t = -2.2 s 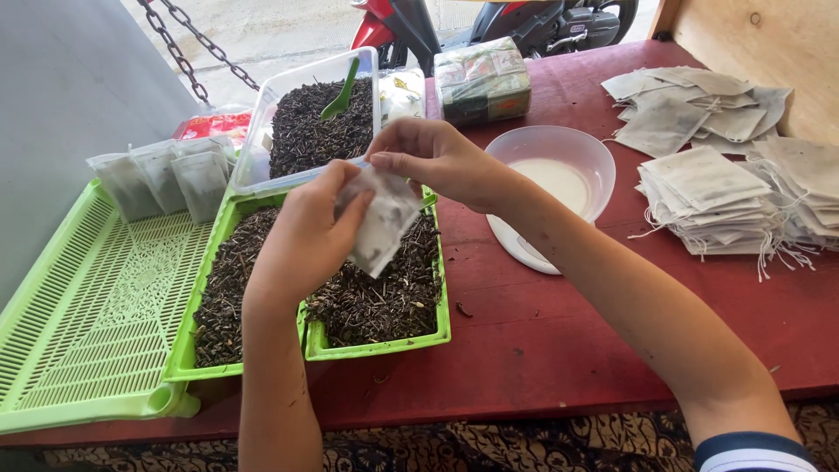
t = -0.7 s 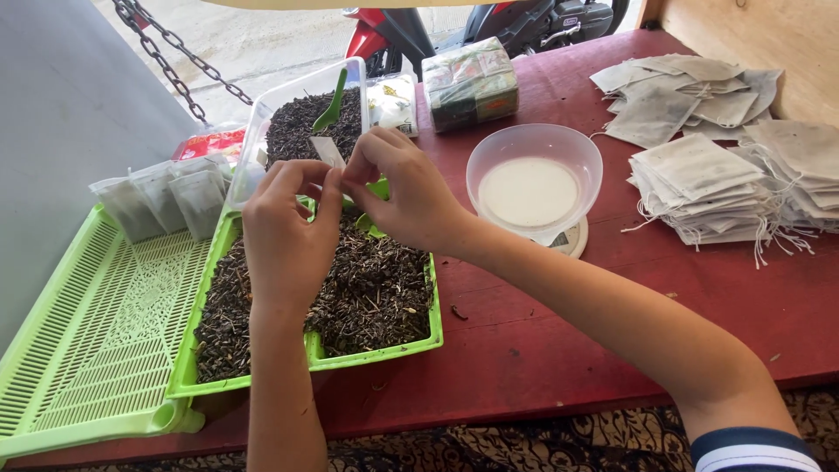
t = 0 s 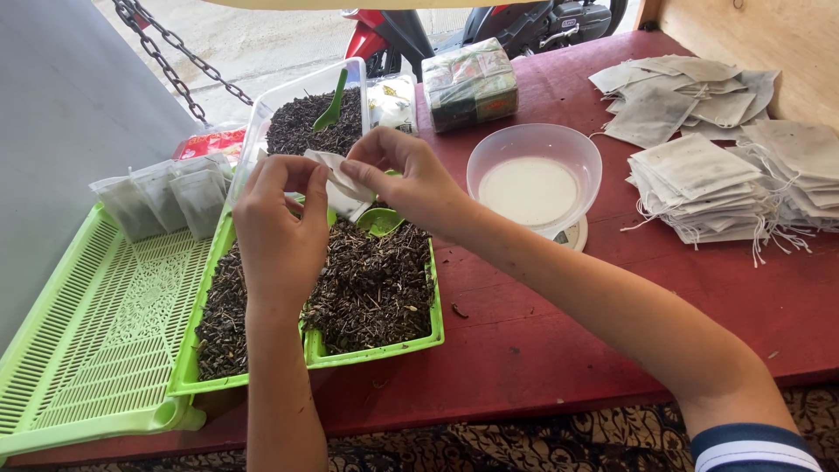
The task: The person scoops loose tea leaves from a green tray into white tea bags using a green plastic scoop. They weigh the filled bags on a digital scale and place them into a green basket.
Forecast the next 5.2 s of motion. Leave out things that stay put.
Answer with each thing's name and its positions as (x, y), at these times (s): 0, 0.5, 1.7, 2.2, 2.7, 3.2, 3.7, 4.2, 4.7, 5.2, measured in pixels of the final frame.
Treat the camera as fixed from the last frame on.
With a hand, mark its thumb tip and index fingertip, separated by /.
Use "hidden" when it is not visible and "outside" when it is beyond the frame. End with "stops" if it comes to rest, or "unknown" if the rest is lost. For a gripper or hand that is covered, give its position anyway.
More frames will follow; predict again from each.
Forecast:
white tea bag: (343, 187) (353, 191) (349, 173) (347, 181) (366, 189) (356, 190) (333, 197) (326, 195) (285, 190) (293, 194)
green plastic scoop: (385, 222) (385, 222) (385, 222) (385, 222) (385, 222) (385, 222) (385, 222) (377, 230) (324, 277) (331, 279)
left hand: (324, 167)/(318, 177) (335, 198)/(326, 202) (350, 194)/(341, 197) (327, 187)/(337, 190) (354, 207)/(342, 193) (337, 182)/(340, 161) (318, 181)/(319, 172) (305, 177)/(305, 168) (254, 176)/(249, 165) (255, 173)/(252, 165)
right hand: (344, 164)/(348, 158) (379, 181)/(368, 180) (366, 199)/(355, 173) (369, 191)/(373, 183) (384, 187)/(388, 176) (379, 180)/(379, 174) (406, 207)/(439, 196) (387, 206)/(387, 198) (391, 247)/(379, 239) (382, 244)/(369, 236)

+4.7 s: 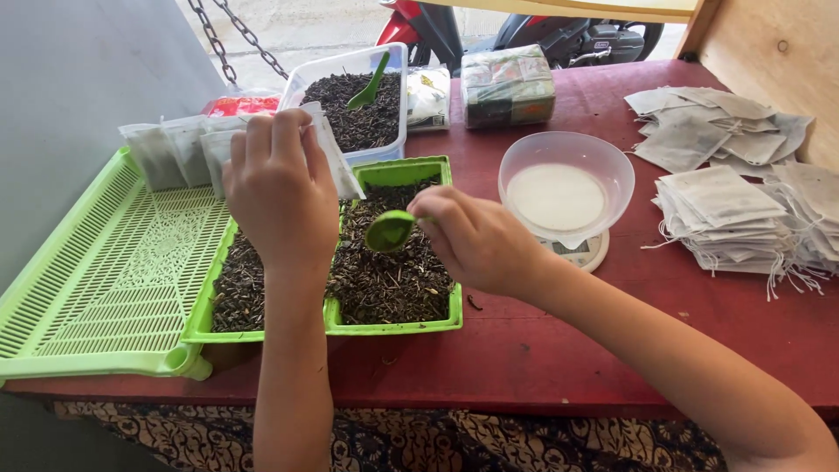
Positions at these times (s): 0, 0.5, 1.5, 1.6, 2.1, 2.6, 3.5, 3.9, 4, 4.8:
white tea bag: (333, 155) (340, 160) (374, 172) (380, 178) (370, 183) (364, 173) (351, 171) (357, 177) (360, 179) (374, 197)
green plastic scoop: (402, 226) (401, 232) (412, 163) (415, 169) (425, 178) (427, 184) (431, 161) (433, 164) (435, 162) (435, 153)
left hand: (305, 136)/(304, 123) (307, 133)/(307, 124) (357, 162)/(376, 150) (362, 167)/(381, 156) (357, 163)/(373, 160) (351, 164)/(369, 162) (334, 162)/(351, 142) (342, 167)/(361, 154) (346, 169)/(365, 156) (374, 184)/(390, 164)
right hand: (428, 225)/(417, 216) (418, 222)/(406, 213) (412, 166)/(412, 159) (415, 171)/(417, 164) (419, 173)/(422, 178) (418, 181)/(420, 190) (430, 147)/(427, 158) (431, 149)/(428, 163) (433, 146)/(429, 159) (433, 130)/(429, 150)

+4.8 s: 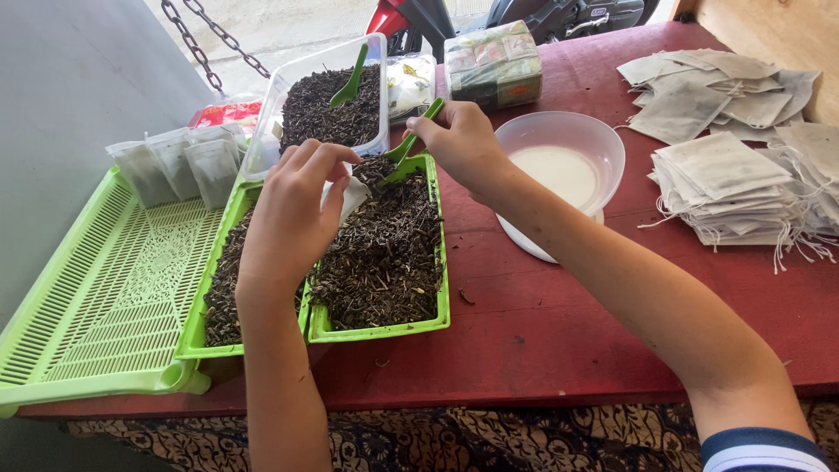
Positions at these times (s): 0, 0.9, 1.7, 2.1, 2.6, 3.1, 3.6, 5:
white tea bag: (347, 199) (349, 203) (344, 195) (341, 190) (328, 193) (317, 184) (318, 191) (304, 198)
green plastic scoop: (400, 149) (375, 149) (357, 146) (357, 130) (392, 147) (390, 181) (394, 193) (398, 181)
left hand: (347, 186)/(360, 164) (336, 178)/(343, 126) (317, 173)/(327, 128) (320, 163)/(320, 123) (307, 171)/(315, 124) (296, 170)/(298, 125) (295, 176)/(303, 134) (280, 179)/(293, 131)
right hand: (406, 123)/(405, 144) (369, 154)/(370, 160) (360, 144)/(354, 136) (368, 129)/(363, 114) (395, 144)/(389, 131) (391, 170)/(393, 167) (396, 174)/(399, 187) (407, 154)/(398, 175)

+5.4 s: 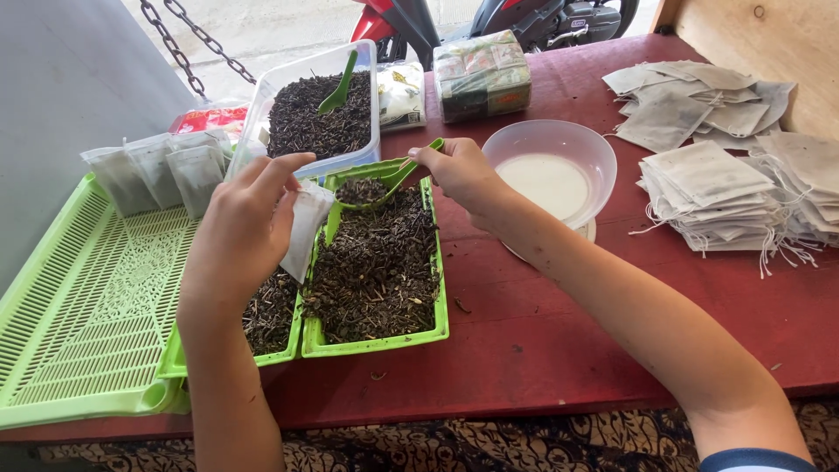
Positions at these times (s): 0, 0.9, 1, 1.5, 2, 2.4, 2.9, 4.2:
white tea bag: (304, 226) (311, 239) (309, 241) (317, 227) (332, 237) (338, 237) (333, 233) (313, 209)
green plastic scoop: (391, 184) (373, 190) (371, 192) (372, 193) (365, 179) (365, 181) (360, 181) (390, 164)
left hand: (293, 197)/(313, 157) (322, 212)/(337, 180) (319, 211)/(339, 182) (320, 206)/(345, 164) (323, 210)/(347, 137) (333, 208)/(344, 137) (319, 199)/(316, 128) (282, 178)/(262, 109)
right hand: (412, 149)/(404, 173) (373, 160)/(371, 186) (369, 161)/(372, 187) (382, 162)/(377, 180) (357, 188)/(351, 182) (360, 196)/(348, 192) (362, 181)/(356, 174) (400, 155)/(404, 147)

